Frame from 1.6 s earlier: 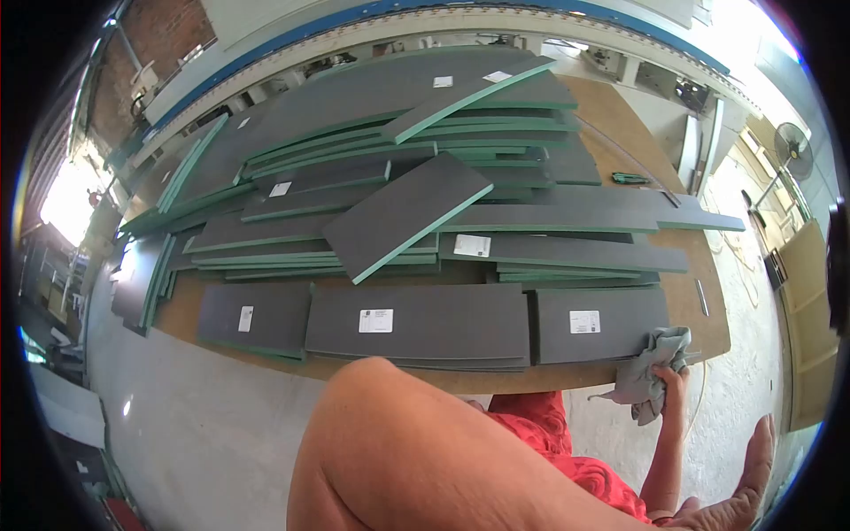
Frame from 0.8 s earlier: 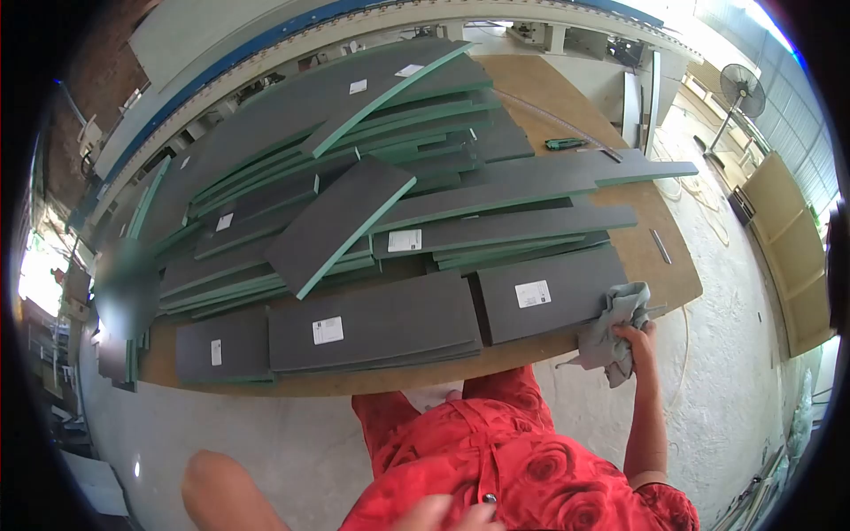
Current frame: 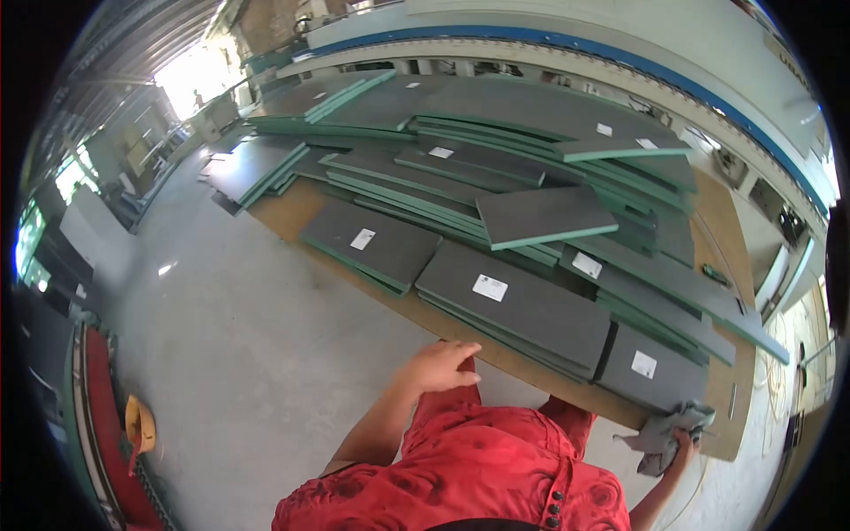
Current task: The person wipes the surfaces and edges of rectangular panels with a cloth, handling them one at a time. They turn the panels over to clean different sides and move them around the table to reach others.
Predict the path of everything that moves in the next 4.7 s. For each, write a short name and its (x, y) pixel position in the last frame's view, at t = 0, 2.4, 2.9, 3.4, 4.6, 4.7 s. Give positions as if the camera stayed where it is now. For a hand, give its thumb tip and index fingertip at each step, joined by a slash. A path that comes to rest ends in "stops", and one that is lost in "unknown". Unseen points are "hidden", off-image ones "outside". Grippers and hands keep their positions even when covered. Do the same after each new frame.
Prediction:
crumpled gray cloth: (664, 438) (690, 404) (685, 409) (673, 425) (580, 311) (579, 313)
left hand: (475, 377)/(472, 344) (466, 392)/(475, 390) (462, 395)/(474, 391) (432, 326)/(441, 330) (427, 287)/(418, 278) (428, 286)/(419, 278)
right hand: (680, 432)/(687, 420) (681, 422)/(685, 419) (680, 426)/(688, 417) (682, 418)/(689, 411) (569, 331)/(581, 291) (563, 329)/(574, 290)

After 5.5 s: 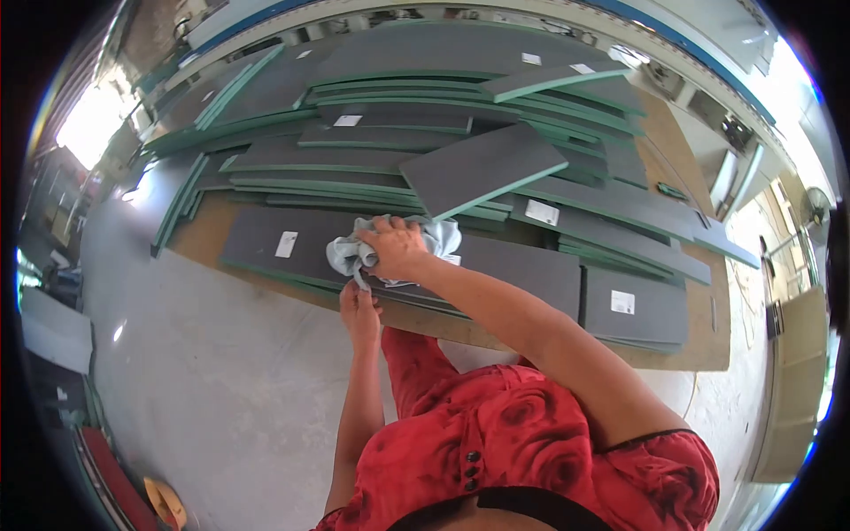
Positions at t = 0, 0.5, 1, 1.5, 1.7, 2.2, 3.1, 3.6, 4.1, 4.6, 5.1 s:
crumpled gray cloth: (385, 250) (525, 274) (580, 284) (577, 297) (577, 300) (580, 291) (589, 321) (434, 278) (408, 311) (603, 271) (590, 306)
gray rectangular panel with green edges: (475, 276) (475, 276) (472, 272) (472, 275) (468, 281) (446, 273) (455, 311) (442, 320) (474, 316) (472, 318) (466, 305)
left hand: (361, 287)/(362, 279) (363, 284)/(359, 278) (372, 251)/(360, 248) (386, 250)/(365, 249) (372, 259)/(362, 264) (310, 279)/(318, 279) (337, 332)/(353, 321) (341, 341)/(355, 329) (347, 354)/(364, 341) (350, 350)/(357, 334) (338, 337)/(338, 313)
right hand: (373, 270)/(362, 234) (515, 297)/(508, 255) (575, 287)/(578, 269) (575, 299)/(576, 283) (578, 298)/(579, 282) (594, 288)/(581, 269) (606, 328)/(592, 301) (438, 303)/(427, 257) (403, 342)/(388, 311) (609, 289)/(607, 256) (592, 322)/(576, 258)

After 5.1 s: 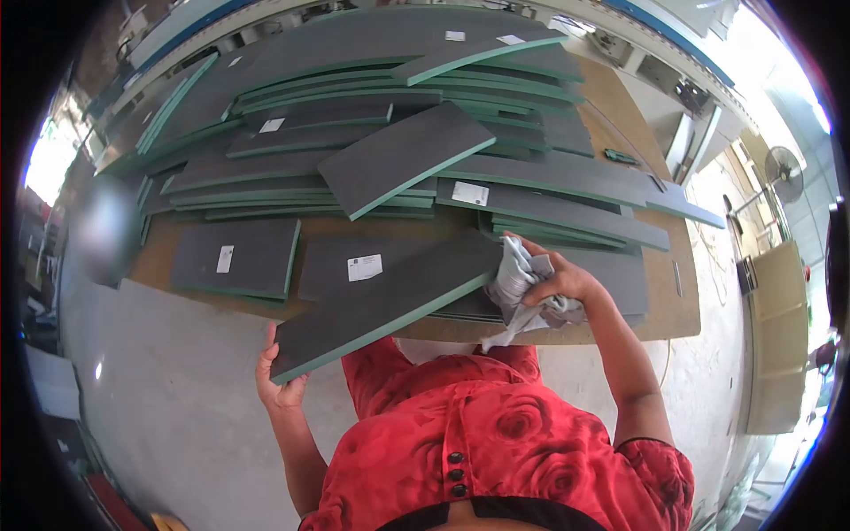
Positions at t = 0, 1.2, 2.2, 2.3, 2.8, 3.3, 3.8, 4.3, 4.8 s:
crumpled gray cloth: (526, 289) (694, 307) (663, 301) (662, 300) (667, 294) (667, 294) (605, 303) (506, 307) (506, 318)
gray rectangular panel with green edges: (396, 300) (589, 279) (582, 288) (581, 287) (589, 282) (591, 277) (602, 279) stops
gray rectangular panel with green edges: (385, 263) (385, 263) (385, 263) (385, 263) (385, 263) (385, 263) (385, 263) (405, 274) (406, 272)
left hand: (275, 347)/(273, 323) (480, 261)/(470, 241) (548, 288)/(505, 265) (547, 288)/(504, 265) (549, 290)/(515, 258) (529, 282)/(506, 251) (328, 285)/(299, 273) (321, 293)/(297, 284) (314, 294)/(299, 286)
right hand: (529, 307)/(506, 239) (717, 304)/(700, 281) (681, 282)/(670, 280) (680, 281)/(669, 277) (682, 270)/(672, 269) (688, 278)/(681, 271) (623, 304)/(614, 290) (500, 322)/(510, 269) (493, 313)/(515, 271)

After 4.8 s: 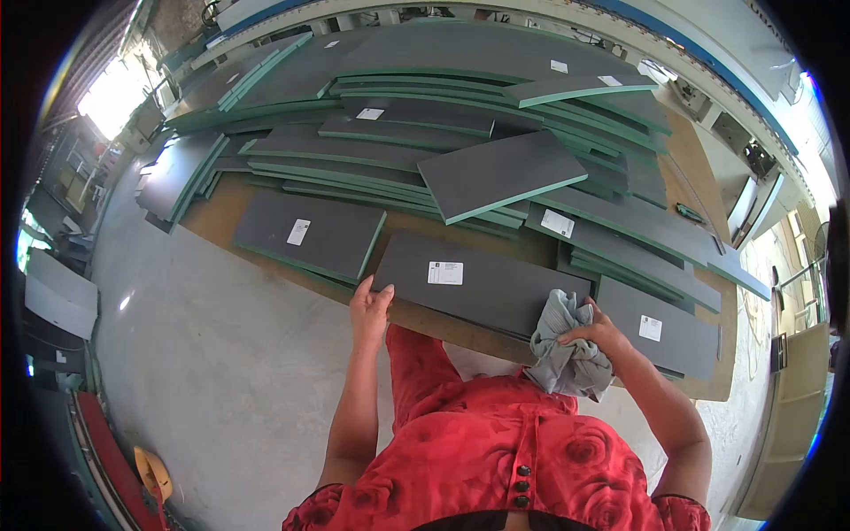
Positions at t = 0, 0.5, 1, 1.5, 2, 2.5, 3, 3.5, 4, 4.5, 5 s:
crumpled gray cloth: (568, 348) (562, 335) (366, 321) (410, 294) (545, 287) (504, 317) (498, 273) (461, 307) (543, 299) (643, 239) (438, 315)
gray rectangular panel with green edges: (478, 285) (460, 303) (464, 304) (468, 301) (461, 302) (463, 304) (458, 303) (469, 303) (457, 305) (460, 321) (422, 321)
left hand: (390, 287)/(374, 276) (352, 319)/(367, 324) (350, 327)/(365, 319) (354, 326)/(369, 327) (349, 320)/(366, 326) (352, 320)/(367, 327) (351, 322)/(367, 324) (365, 333)/(352, 313) (373, 322)/(378, 300) (357, 390)/(354, 367) (317, 351)/(340, 343)
right hand: (562, 340)/(584, 305) (562, 327)/(560, 299) (369, 342)/(344, 311) (400, 309)/(392, 278) (538, 285)/(552, 258) (492, 338)/(487, 308) (486, 267)/(496, 239) (461, 327)/(447, 301) (542, 294)/(552, 270) (674, 238)/(654, 223) (439, 334)/(442, 306)

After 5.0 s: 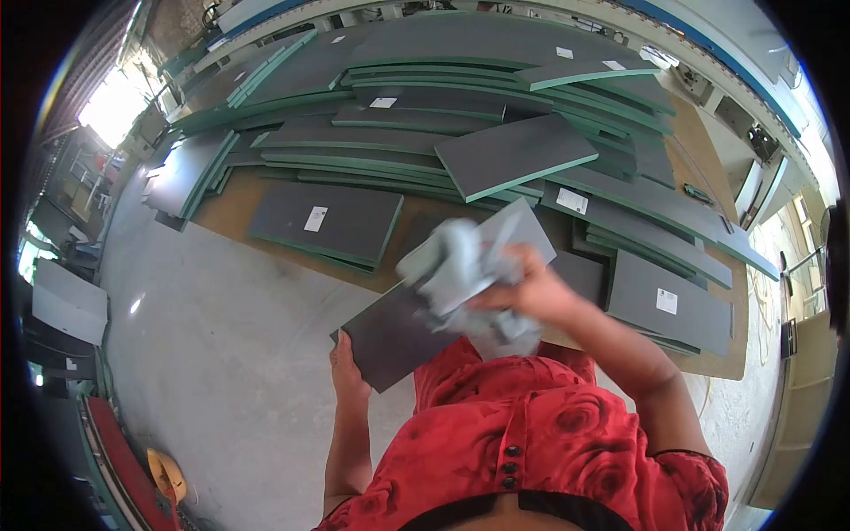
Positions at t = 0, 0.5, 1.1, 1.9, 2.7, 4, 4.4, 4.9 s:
crumpled gray cloth: (467, 281) (423, 314) (509, 276) (554, 275) (576, 273) (544, 279) (520, 273) (437, 258)
gray rectangular panel with green edges: (445, 299) (457, 297) (449, 298) (324, 279) (299, 270) (330, 231) stops
left hand: (340, 331)/(363, 323) (339, 335)/(366, 323) (366, 336)/(381, 324) (275, 354)/(282, 336) (288, 343)/(291, 330) (367, 266)/(380, 261) (402, 274)/(398, 265) (382, 260)/(395, 258)
right hand: (469, 300)/(470, 273) (424, 339)/(390, 314) (502, 284)/(498, 252) (558, 276)/(559, 259) (577, 270)/(575, 257) (547, 285)/(558, 251) (502, 288)/(506, 241) (425, 285)/(410, 243)

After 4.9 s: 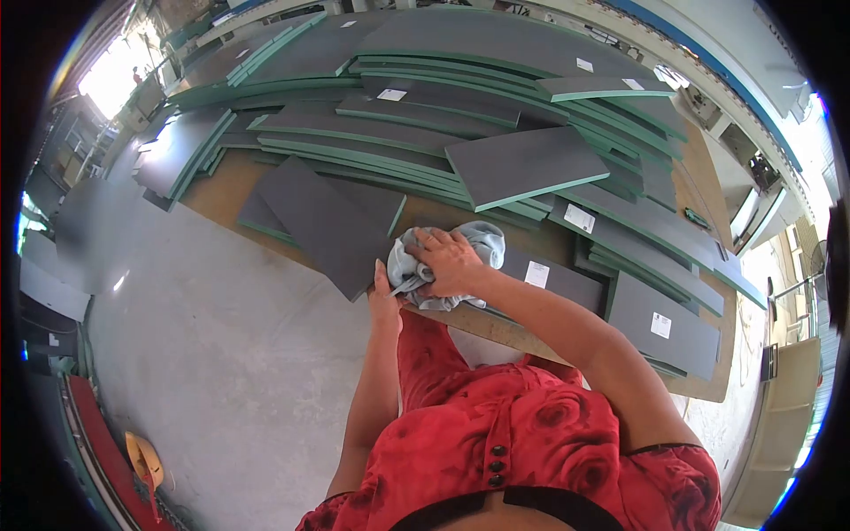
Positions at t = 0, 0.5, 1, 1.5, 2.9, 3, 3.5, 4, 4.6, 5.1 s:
crumpled gray cloth: (438, 265) (496, 280) (545, 305) (490, 328) (462, 312) (487, 310) (539, 330) (551, 307) (579, 293) (618, 293)
gray rectangular panel with green edges: (502, 273) (502, 273) (523, 290) (500, 317) (531, 310) (524, 315) (515, 324) (502, 327) (297, 282) (286, 261)
left hand: (380, 264)/(393, 261) (416, 270)/(404, 260) (410, 288)/(395, 278) (389, 329)/(390, 325) (390, 328)/(403, 321) (394, 328)/(406, 326) (405, 337)/(419, 327) (369, 364)/(375, 340) (249, 368)/(248, 350) (279, 331)/(281, 319)
right hand: (424, 294)/(412, 248) (485, 295)/(479, 258) (541, 317)/(553, 276) (490, 351)/(469, 311) (453, 335)/(432, 299) (483, 328)/(470, 289) (530, 347)/(533, 308) (564, 311)/(566, 275) (587, 282)/(583, 271) (634, 283)/(625, 272)

